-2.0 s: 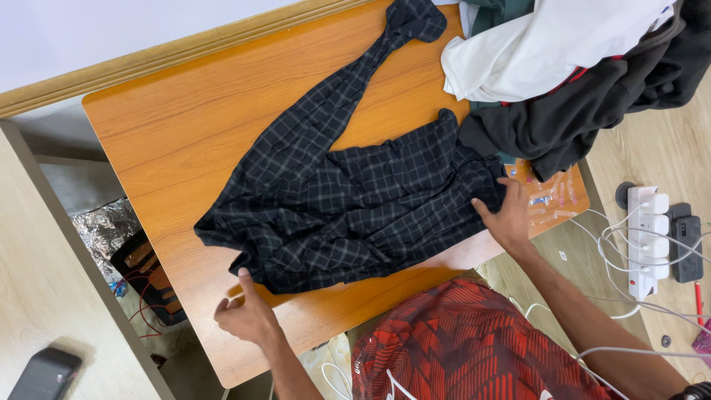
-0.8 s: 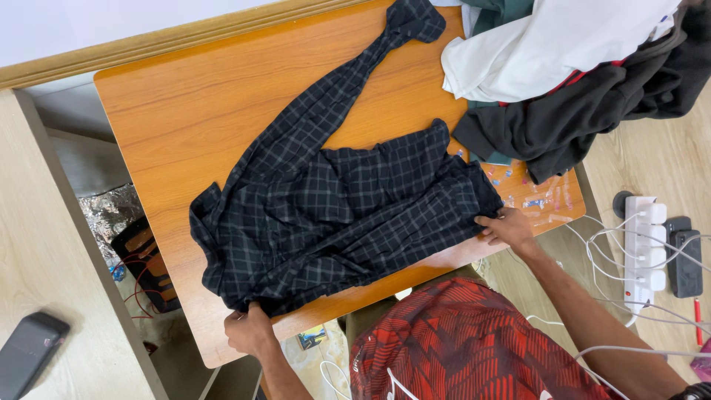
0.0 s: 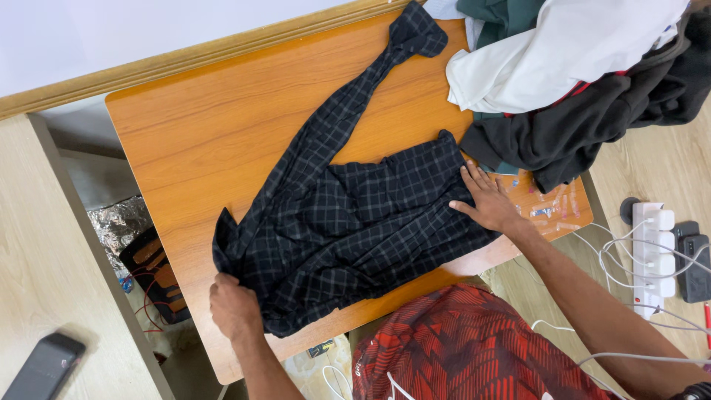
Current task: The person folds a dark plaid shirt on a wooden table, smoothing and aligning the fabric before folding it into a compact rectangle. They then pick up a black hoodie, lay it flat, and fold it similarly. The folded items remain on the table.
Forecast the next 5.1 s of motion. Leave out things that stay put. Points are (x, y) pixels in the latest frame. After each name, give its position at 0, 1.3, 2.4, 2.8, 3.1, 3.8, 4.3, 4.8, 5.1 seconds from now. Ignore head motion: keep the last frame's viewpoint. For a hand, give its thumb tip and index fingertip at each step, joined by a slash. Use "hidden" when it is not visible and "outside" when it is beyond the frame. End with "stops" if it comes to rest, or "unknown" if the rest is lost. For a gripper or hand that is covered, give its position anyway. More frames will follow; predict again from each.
dark plaid shirt: (347, 231) (351, 227) (355, 221) (365, 234) (366, 229) (351, 224) (346, 221) (349, 235) (352, 233)
left hand: (238, 288)/(232, 285) (232, 228)/(209, 222) (363, 248)/(370, 235) (291, 262)/(290, 246) (306, 234)/(268, 201) (178, 150)/(92, 96) (270, 237)/(228, 221) (244, 251)/(227, 261) (256, 230)/(226, 217)
right hand: (450, 204)/(465, 167) (437, 181)/(449, 147) (405, 182)/(406, 188) (480, 124)/(467, 123) (451, 154)/(460, 156) (437, 183)/(434, 149) (438, 164)/(429, 127) (458, 161)/(457, 150) (448, 164)/(450, 145)

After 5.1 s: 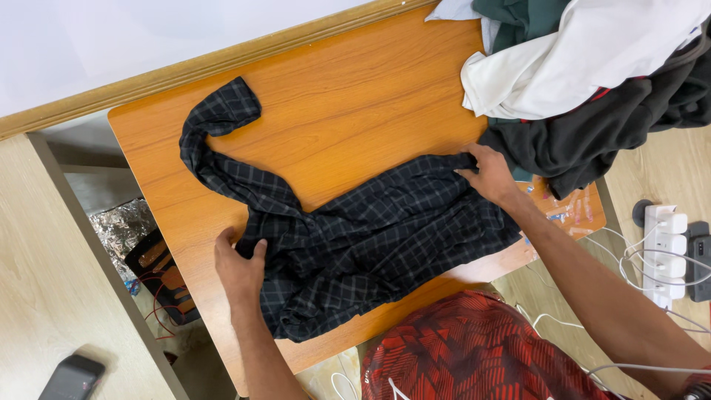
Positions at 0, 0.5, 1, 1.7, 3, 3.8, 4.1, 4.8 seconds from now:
dark plaid shirt: (361, 244) (365, 254) (363, 258) (364, 260) (375, 258) (376, 264) (375, 259) (369, 258)
left hand: (263, 244)/(232, 230) (261, 281)/(256, 267) (272, 278)/(250, 272) (297, 227)/(266, 222) (360, 266)/(356, 239) (282, 300)/(284, 296) (273, 310)/(273, 304) (273, 282)/(246, 277)
right hand: (458, 171)/(461, 152) (498, 198)/(493, 185) (480, 195)/(482, 174) (455, 224)/(454, 188) (451, 224)/(451, 215) (517, 202)/(521, 188) (503, 204)/(500, 189) (474, 212)/(502, 193)

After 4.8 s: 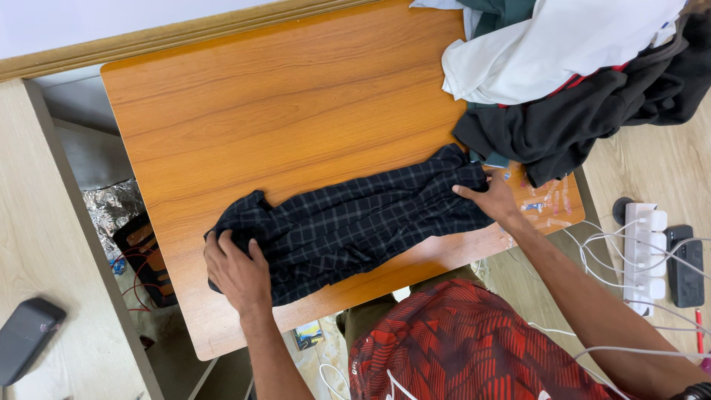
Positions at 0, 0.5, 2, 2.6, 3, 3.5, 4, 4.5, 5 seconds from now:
dark plaid shirt: (350, 228) (345, 228) (347, 204) (347, 208) (345, 209) (344, 210) (335, 224) (339, 228) (339, 233)
left hand: (253, 242)/(226, 234) (274, 238)/(273, 219) (280, 243)/(227, 244) (273, 257)/(228, 253) (304, 262)/(305, 280) (262, 264)/(260, 260) (249, 282)/(212, 286) (298, 220)/(287, 194) (273, 217)/(273, 220)
right hand: (456, 189)/(486, 175) (455, 189)/(467, 172) (479, 175)/(496, 160) (479, 188)/(502, 173) (466, 207)/(481, 180) (432, 241)/(421, 211) (445, 217)/(446, 192) (438, 195)/(424, 170) (441, 190)/(446, 175)

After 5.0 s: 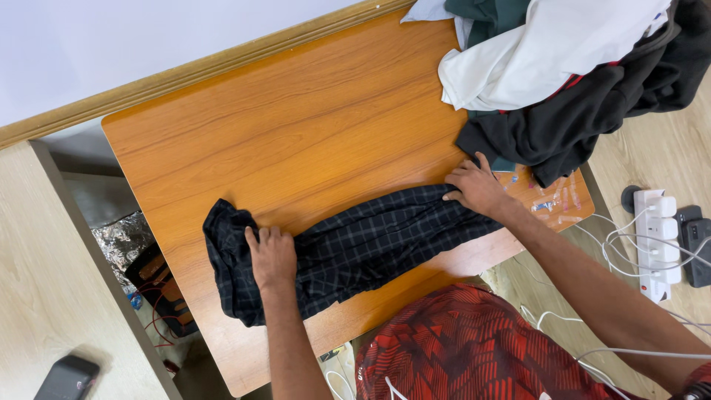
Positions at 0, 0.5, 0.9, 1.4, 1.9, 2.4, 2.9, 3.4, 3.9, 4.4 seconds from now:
dark plaid shirt: (350, 251) (356, 241) (359, 241) (362, 238) (354, 227) (346, 225) (337, 233) (345, 231) (345, 226) (344, 236)
left hand: (283, 242)/(284, 244) (235, 254)/(238, 251) (240, 248)/(232, 247) (286, 247)/(259, 230) (284, 229)/(259, 213) (334, 261)/(292, 232) (386, 246)/(382, 213) (447, 228)/(444, 198) (451, 235)/(444, 195) (477, 215)/(431, 184)
right hand: (447, 199)/(450, 184) (467, 201)/(471, 170) (470, 180)/(473, 165) (476, 186)/(479, 175) (481, 158)/(485, 135) (458, 207)/(462, 167) (469, 213)/(475, 169) (488, 196)/(503, 191) (474, 190)/(472, 184) (456, 216)/(455, 200)

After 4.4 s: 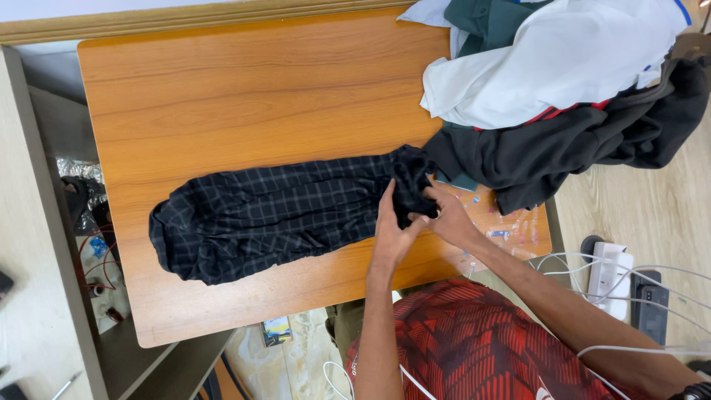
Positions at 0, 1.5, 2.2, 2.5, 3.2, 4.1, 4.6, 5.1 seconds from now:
dark plaid shirt: (294, 213) (264, 219) (291, 208) (322, 197) (300, 202) (301, 202) (307, 205) (312, 216)
left hand: (426, 218)/(390, 181) (362, 191)/(370, 161) (364, 204)/(354, 181) (399, 183)/(379, 171) (278, 207)/(254, 197) (260, 217)/(262, 203) (270, 209)/(245, 205) (268, 214)/(261, 212)
right hand: (411, 218)/(414, 203) (375, 231)/(367, 218) (381, 196)/(386, 189) (396, 189)/(413, 179) (337, 259)/(329, 223) (326, 245)/(315, 212) (341, 209)/(361, 180) (339, 220)/(360, 197)

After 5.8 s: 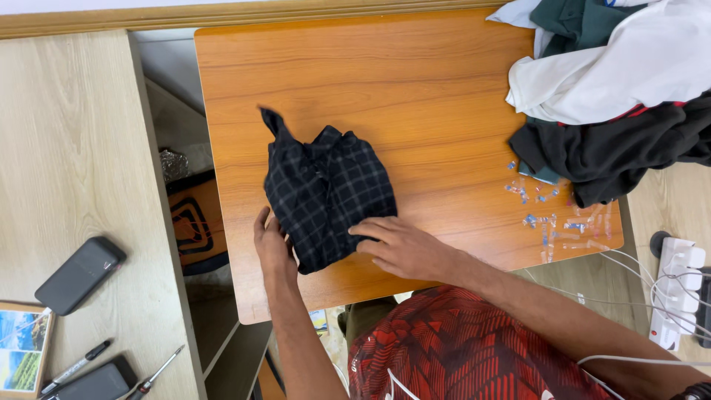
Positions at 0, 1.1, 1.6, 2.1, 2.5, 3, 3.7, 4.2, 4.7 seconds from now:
dark plaid shirt: (328, 198) (315, 201) (285, 184) (287, 187) (265, 141) (244, 93) (225, 91) stops
left hand: (277, 215)/(270, 206) (386, 244)/(366, 197) (337, 242)/(334, 194) (343, 255)/(323, 225) (317, 208)/(300, 175) (291, 172)/(274, 131) (392, 228)/(382, 195) (469, 227)/(459, 193) (549, 218)/(542, 183)
right hand: (374, 262)/(361, 250) (396, 259)/(380, 230) (409, 251)/(400, 231) (410, 251)/(402, 233) (411, 253)/(402, 237) (414, 255)/(404, 237) (462, 249)/(452, 232) (617, 183)/(652, 160) (666, 158)/(647, 157)

